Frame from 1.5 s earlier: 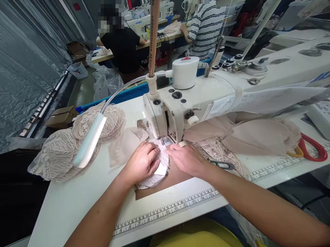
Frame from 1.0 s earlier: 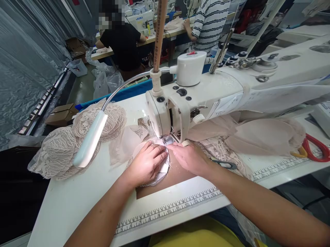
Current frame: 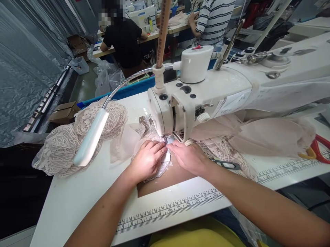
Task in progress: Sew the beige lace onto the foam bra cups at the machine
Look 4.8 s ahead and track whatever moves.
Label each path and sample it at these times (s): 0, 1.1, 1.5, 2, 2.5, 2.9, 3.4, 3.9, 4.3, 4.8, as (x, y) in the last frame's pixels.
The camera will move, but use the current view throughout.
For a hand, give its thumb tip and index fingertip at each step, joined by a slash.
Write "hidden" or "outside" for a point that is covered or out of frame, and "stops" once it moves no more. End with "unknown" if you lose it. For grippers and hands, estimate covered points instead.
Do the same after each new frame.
foam bra cup with beige lace: (157, 159) (153, 146) (150, 148) (150, 151) (150, 149) (149, 150) (149, 151) (150, 150) (150, 153) (152, 149)
left hand: (161, 156)/(169, 149) (158, 159)/(161, 145) (148, 168)/(154, 167) (154, 178)/(155, 169) (147, 177)/(153, 169) (145, 173)/(148, 173) (147, 167)/(142, 172) (141, 167)/(144, 173) (136, 181)/(147, 180) (161, 158)/(168, 152)
right hand: (175, 150)/(169, 148) (176, 148)/(169, 148) (177, 152)/(170, 154) (173, 159)/(166, 158) (176, 159)/(168, 161) (165, 168)/(164, 165) (165, 163)/(167, 165) (169, 165)/(172, 168) (173, 164)/(166, 164) (179, 157)/(169, 155)

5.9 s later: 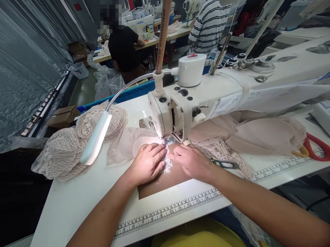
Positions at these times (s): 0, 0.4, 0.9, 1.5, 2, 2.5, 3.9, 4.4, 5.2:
foam bra cup with beige lace: (152, 149) (151, 147) (151, 148) (151, 147) (150, 146) (150, 144) (141, 138) (160, 166) (161, 164)
left hand: (165, 162)/(168, 151) (165, 161)/(168, 149) (163, 166)/(169, 158) (164, 168)/(170, 161) (164, 163)/(170, 155) (163, 157)/(168, 149) (160, 151)/(162, 143) (164, 158)/(164, 153) (166, 160)/(167, 147)
right hand: (181, 159)/(170, 158) (179, 157)/(170, 157) (179, 165)/(170, 166) (179, 165)/(172, 166) (177, 165)/(174, 166) (177, 164)/(173, 165) (176, 152)/(169, 150) (175, 155)/(170, 156) (175, 155)/(171, 157)

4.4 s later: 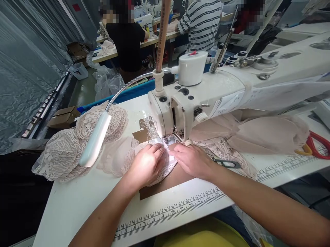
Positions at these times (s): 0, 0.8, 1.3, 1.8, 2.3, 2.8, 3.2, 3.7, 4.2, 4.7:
foam bra cup with beige lace: (161, 166) (162, 165) (158, 151) (158, 150) (158, 151) (156, 153) (156, 151) (154, 149) (151, 145) (147, 141)
left hand: (165, 158)/(165, 153) (167, 160)/(168, 147) (162, 163)/(163, 168) (158, 152)/(153, 159) (159, 155)/(155, 162) (167, 165)/(170, 157) (168, 161)/(169, 149) (167, 160)/(168, 148) (164, 157)/(168, 150) (160, 156)/(168, 150)
right hand: (176, 155)/(170, 156) (176, 155)/(172, 156) (178, 154)/(170, 154) (169, 152)/(176, 159) (171, 156)/(177, 162) (175, 163)/(179, 167) (176, 162)/(178, 165) (175, 160)/(174, 161) (175, 160)/(173, 160) (174, 158)/(172, 157)

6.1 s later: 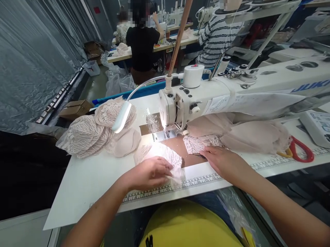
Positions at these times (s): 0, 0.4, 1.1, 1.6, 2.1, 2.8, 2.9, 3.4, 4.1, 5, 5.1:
foam bra cup with beige lace: (160, 159) (162, 166) (163, 172) (163, 175) (163, 176) (169, 179) (169, 179) (170, 183) (172, 183) (169, 181) (169, 181)
foam bra cup with beige lace: (125, 142) (125, 142) (125, 142) (125, 142) (125, 142) (125, 142) (125, 142) (125, 142) (125, 142) (125, 142) (139, 145)
black thread snips: hidden hidden (176, 151) (168, 151) (167, 151) (166, 150) (168, 152) (172, 156) (169, 156) (174, 143) (174, 147)
left hand: (167, 178)/(174, 175) (158, 152)/(156, 138) (162, 154)/(162, 155) (162, 156)/(162, 160) (163, 156)/(157, 163) (155, 158)/(160, 146) (155, 157)/(158, 146) (159, 159)/(159, 161) (164, 160)/(163, 165) (139, 141)/(139, 136) (141, 139)/(140, 132)
right hand: (213, 158)/(201, 154) (213, 158)/(203, 154) (178, 152)/(170, 148) (164, 156)/(161, 154) (164, 153)/(161, 154) (163, 158)/(164, 155) (163, 157)/(165, 158) (167, 160)/(167, 160) (165, 160)/(162, 160) (169, 146)/(166, 145) (168, 151)/(163, 152)

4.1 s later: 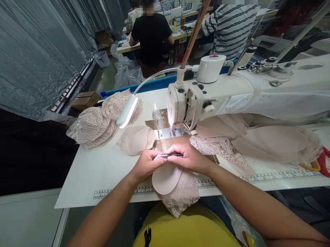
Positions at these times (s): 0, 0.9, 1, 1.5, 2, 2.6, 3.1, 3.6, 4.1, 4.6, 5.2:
foam bra cup with beige lace: (174, 183) (171, 180) (171, 180) (183, 182) stops
foam bra cup with beige lace: (137, 140) (137, 140) (141, 141) (135, 160) (135, 167) (139, 168) (140, 167) (141, 168) (142, 169) (137, 162) (142, 167)
black thread snips: (173, 155) (179, 142) (179, 146) (179, 160) (165, 146) (164, 142) (165, 147) (165, 148) (161, 143) (161, 146) (163, 145)
left hand: (168, 159)/(167, 163) (144, 136)/(143, 131) (146, 135)/(145, 127) (148, 139)/(146, 141) (150, 148)/(152, 144) (158, 150)/(158, 152) (159, 151)/(159, 154) (159, 151)/(157, 155) (161, 152)/(159, 157) (144, 149)/(144, 150) (159, 151)/(155, 152)
right hand: (168, 159)/(165, 158) (174, 144)/(171, 143) (172, 150)/(168, 150) (183, 162)/(180, 166) (157, 148)/(161, 152) (165, 143)/(160, 142) (161, 150)/(157, 146) (163, 150)/(158, 147) (159, 148)/(159, 143) (159, 150)/(165, 157) (157, 147)/(160, 151)

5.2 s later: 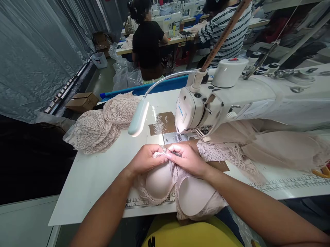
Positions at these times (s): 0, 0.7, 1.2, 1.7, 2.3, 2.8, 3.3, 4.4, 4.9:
foam bra cup with beige lace: (198, 196) (198, 196) (198, 196) (198, 196) (182, 185) (112, 99) (121, 108) stops
foam bra cup with beige lace: (157, 180) (158, 177) (158, 178) (151, 185) (112, 234) (48, 113) (96, 134) (132, 142) (132, 142)
black thread snips: (172, 152) (173, 153) (174, 154) (177, 151) (197, 165) (193, 161) (189, 158) (275, 159) (283, 159)
beige lace piece: hidden hidden hidden hidden hidden hidden hidden (262, 158) (269, 165)
left hand: (168, 158)/(163, 159) (167, 156)/(167, 157) (169, 158)/(166, 160) (161, 149)/(162, 161) (141, 183)/(142, 184) (60, 120)/(64, 117) (105, 135)/(102, 122) (287, 169)/(269, 163) (265, 161)/(249, 163)
right hand: (167, 154)/(169, 158) (171, 156)/(168, 153) (171, 157)/(169, 155) (179, 154)/(178, 153) (188, 168)/(187, 170) (116, 115)/(108, 106) (191, 159)/(183, 157) (268, 165)/(264, 163) (280, 163)/(272, 168)

